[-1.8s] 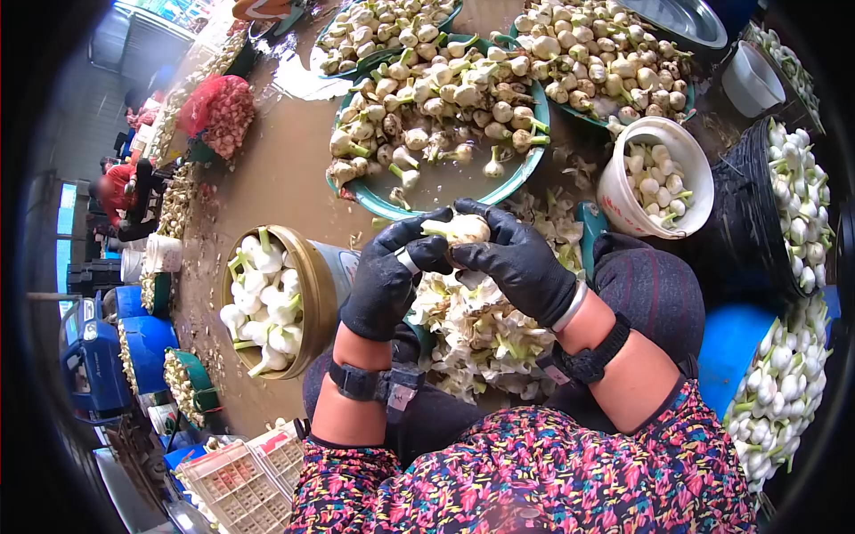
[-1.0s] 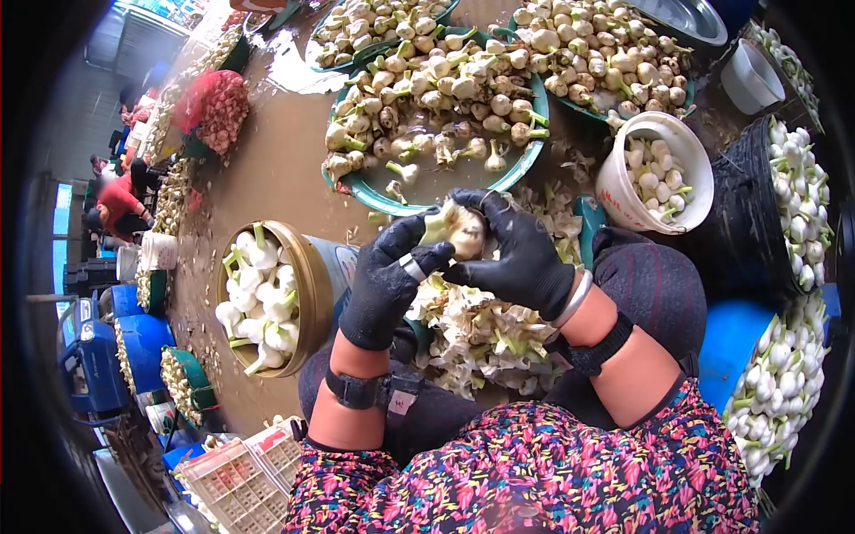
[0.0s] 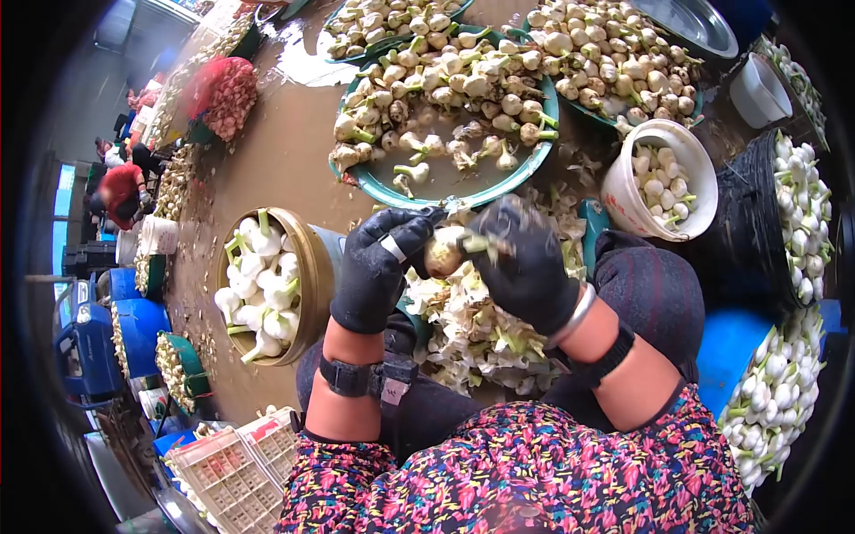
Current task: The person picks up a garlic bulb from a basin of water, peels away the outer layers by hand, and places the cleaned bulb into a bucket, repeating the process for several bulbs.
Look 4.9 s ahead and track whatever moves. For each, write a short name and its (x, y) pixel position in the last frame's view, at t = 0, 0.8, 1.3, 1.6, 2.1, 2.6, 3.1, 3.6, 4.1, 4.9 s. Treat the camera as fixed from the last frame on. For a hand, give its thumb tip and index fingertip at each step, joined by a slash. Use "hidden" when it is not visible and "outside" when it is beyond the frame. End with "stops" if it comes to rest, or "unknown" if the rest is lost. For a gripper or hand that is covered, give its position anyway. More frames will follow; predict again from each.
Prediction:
garlic bulb with green stem: (445, 252) (462, 233) (433, 214) (297, 210) hidden hidden hidden hidden hidden hidden
garlic bulb with long green stem: (418, 172) (418, 172) (418, 172) (418, 172) (418, 172) (420, 174) (457, 235) (477, 225) (479, 258) (447, 223)
left hand: (422, 241)/(430, 216) (452, 243)/(452, 230) (430, 240)/(434, 200) (283, 228)/(280, 208) (380, 176)/(391, 166) (410, 182)/(406, 171) (426, 230)/(438, 214) (439, 237)/(451, 216) (437, 250)/(444, 208) (405, 223)/(424, 212)
right hand: (473, 254)/(465, 238) (473, 253)/(474, 240) (466, 263)/(474, 256) (462, 270)/(481, 271) (475, 259)/(487, 252) (491, 238)/(495, 223) (455, 265)/(451, 210) (478, 233)/(470, 202) (483, 221)/(459, 246) (456, 263)/(484, 244)

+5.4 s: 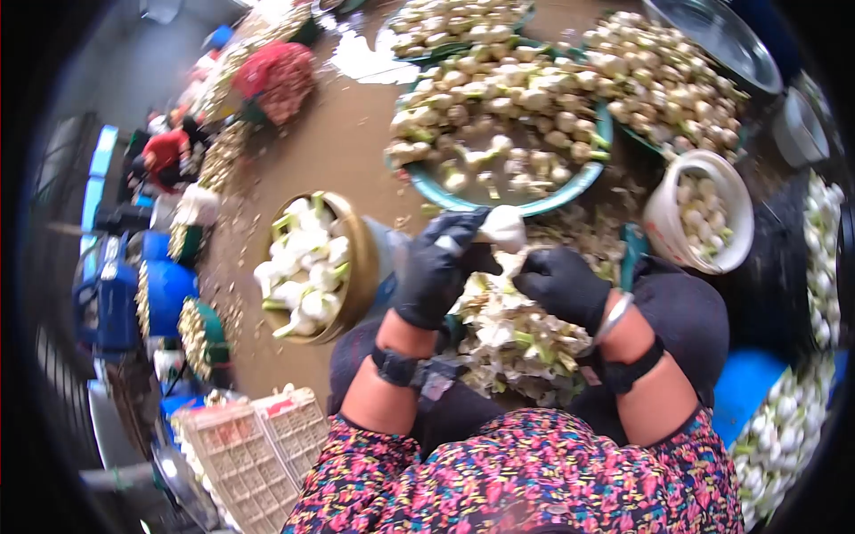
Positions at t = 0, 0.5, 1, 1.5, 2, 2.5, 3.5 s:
garlic bulb with long green stem: (504, 227) (290, 238) hidden hidden hidden hidden hidden
small garlic bulb with green stem: hidden hidden hidden (526, 223) (524, 234) (521, 237) (528, 242)
left hand: (481, 236)/(484, 216) (299, 233)/(298, 231) (507, 201)/(505, 196) (521, 246)/(538, 219) (499, 235)/(508, 230) (495, 241)/(504, 229) (500, 241)/(513, 228)
right hand: (527, 283)/(526, 283) (534, 254)/(538, 253) (528, 241)/(533, 235) (534, 244)/(521, 206) (516, 252)/(518, 214) (519, 248)/(511, 219) (541, 218)/(512, 231)

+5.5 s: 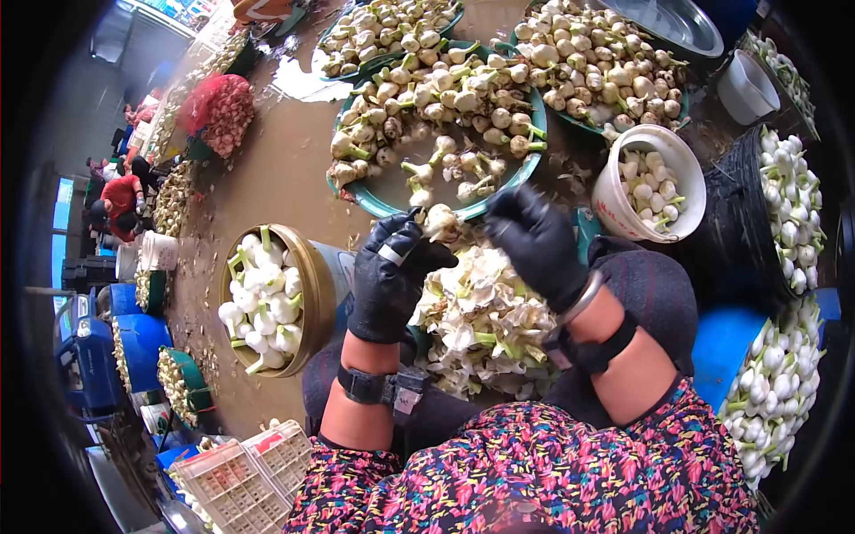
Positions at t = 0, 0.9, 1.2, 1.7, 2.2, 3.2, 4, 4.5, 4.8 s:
small garlic bulb with green stem: (440, 222) (452, 221) (462, 225) (456, 227) (457, 243) hidden hidden hidden hidden
white garlic bulb with green stem: (422, 198) (422, 198) (422, 198) (422, 198) (422, 198) (422, 198) (433, 174) (468, 234) (470, 230)
left hand: (426, 245)/(418, 223) (417, 239)/(428, 220) (432, 250)/(437, 228) (462, 247)/(435, 197) (478, 261)/(442, 195) (437, 233)/(438, 231) (439, 175)/(441, 171) (431, 242)/(439, 227) (435, 230)/(438, 218)
right hand: (496, 224)/(493, 214) (512, 220)/(515, 218) (478, 236)/(476, 219) (475, 233)/(472, 220) (478, 244)/(479, 237) (642, 161)/(668, 139) (519, 207)/(521, 176) (465, 245)/(462, 207) (469, 236)/(465, 203)

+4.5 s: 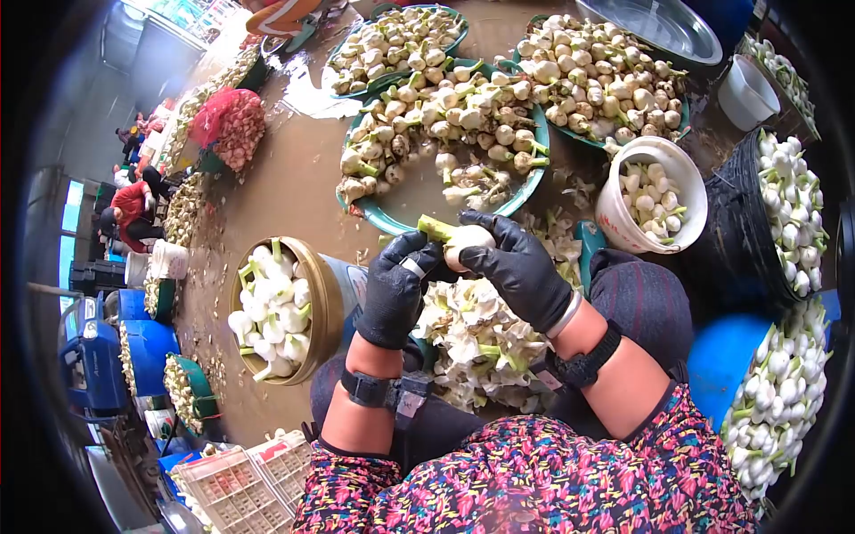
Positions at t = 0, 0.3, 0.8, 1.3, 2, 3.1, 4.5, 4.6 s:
white garlic bulb with green stem: (468, 246) (471, 242) (471, 245) (474, 281) (432, 248) (355, 240) hidden hidden
left hand: (433, 253)/(441, 240) (438, 242)/(440, 230) (448, 258)/(457, 239) (451, 269)/(459, 242) (399, 243)/(412, 237) (318, 252)/(319, 234) (466, 228)/(466, 217) (450, 239)/(457, 231)
right hand: (465, 256)/(463, 220) (469, 247)/(466, 217) (471, 243)/(466, 215) (481, 240)/(463, 268) (460, 288)/(459, 272) (489, 342)/(487, 339) (468, 256)/(481, 200) (467, 257)/(468, 215)

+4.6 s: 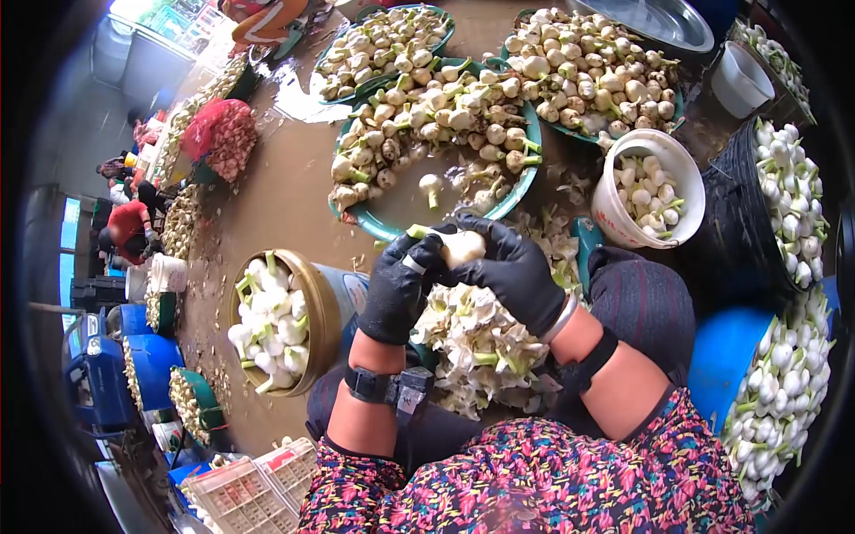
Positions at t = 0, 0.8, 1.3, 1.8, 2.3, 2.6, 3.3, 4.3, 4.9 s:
garlic bulb with green stem: (461, 248) (459, 294) (464, 284) (429, 257) (251, 310) hidden hidden hidden hidden
large garlic bulb with green stem: (430, 186) (430, 186) (430, 186) (430, 186) (430, 186) (430, 186) (430, 186) (468, 230) (460, 249)
left hand: (439, 250)/(447, 241) (440, 276)/(441, 253) (436, 281)/(440, 254) (413, 262)/(417, 245) (244, 312)/(240, 300) (312, 244)/(314, 231) (426, 211)/(426, 193) (427, 232)/(437, 201) (423, 267)/(433, 243)
right hand: (458, 268)/(457, 224) (469, 254)/(449, 280) (461, 259)/(450, 267) (465, 311)/(465, 272) (465, 276)/(467, 269) (461, 278)/(464, 264) (460, 275)/(462, 258) (452, 256)/(464, 199) (459, 262)/(455, 227)

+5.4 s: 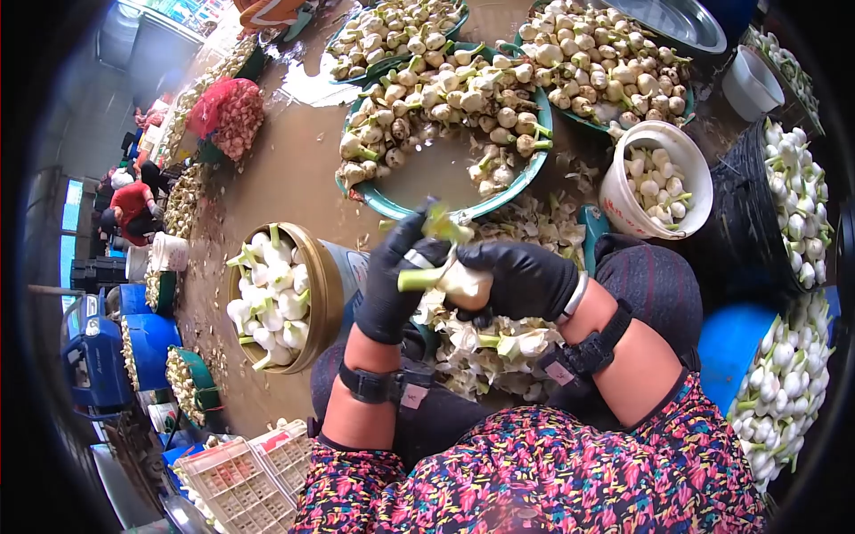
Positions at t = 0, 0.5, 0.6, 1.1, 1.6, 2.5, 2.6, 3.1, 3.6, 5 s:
large garlic bulb with green stem: (464, 282) (447, 253) (423, 232) (460, 239) (440, 228) (452, 246) (439, 237) (449, 256) (391, 234) hidden
left hand: (439, 253)/(436, 215) (419, 244)/(428, 232) (393, 237)/(401, 226) (425, 242)/(432, 210) (410, 232)/(413, 210) (434, 243)/(433, 222) (418, 232)/(416, 215) (425, 232)/(425, 225) (329, 238)/(334, 219) (477, 179)/(478, 176)
right hand: (466, 250)/(446, 276) (472, 243)/(467, 234) (470, 307)/(465, 292) (471, 252)/(466, 214) (474, 292)/(472, 288) (471, 264)/(474, 256) (473, 300)/(472, 293) (451, 264)/(451, 239) (487, 316)/(473, 312) (491, 245)/(497, 216)

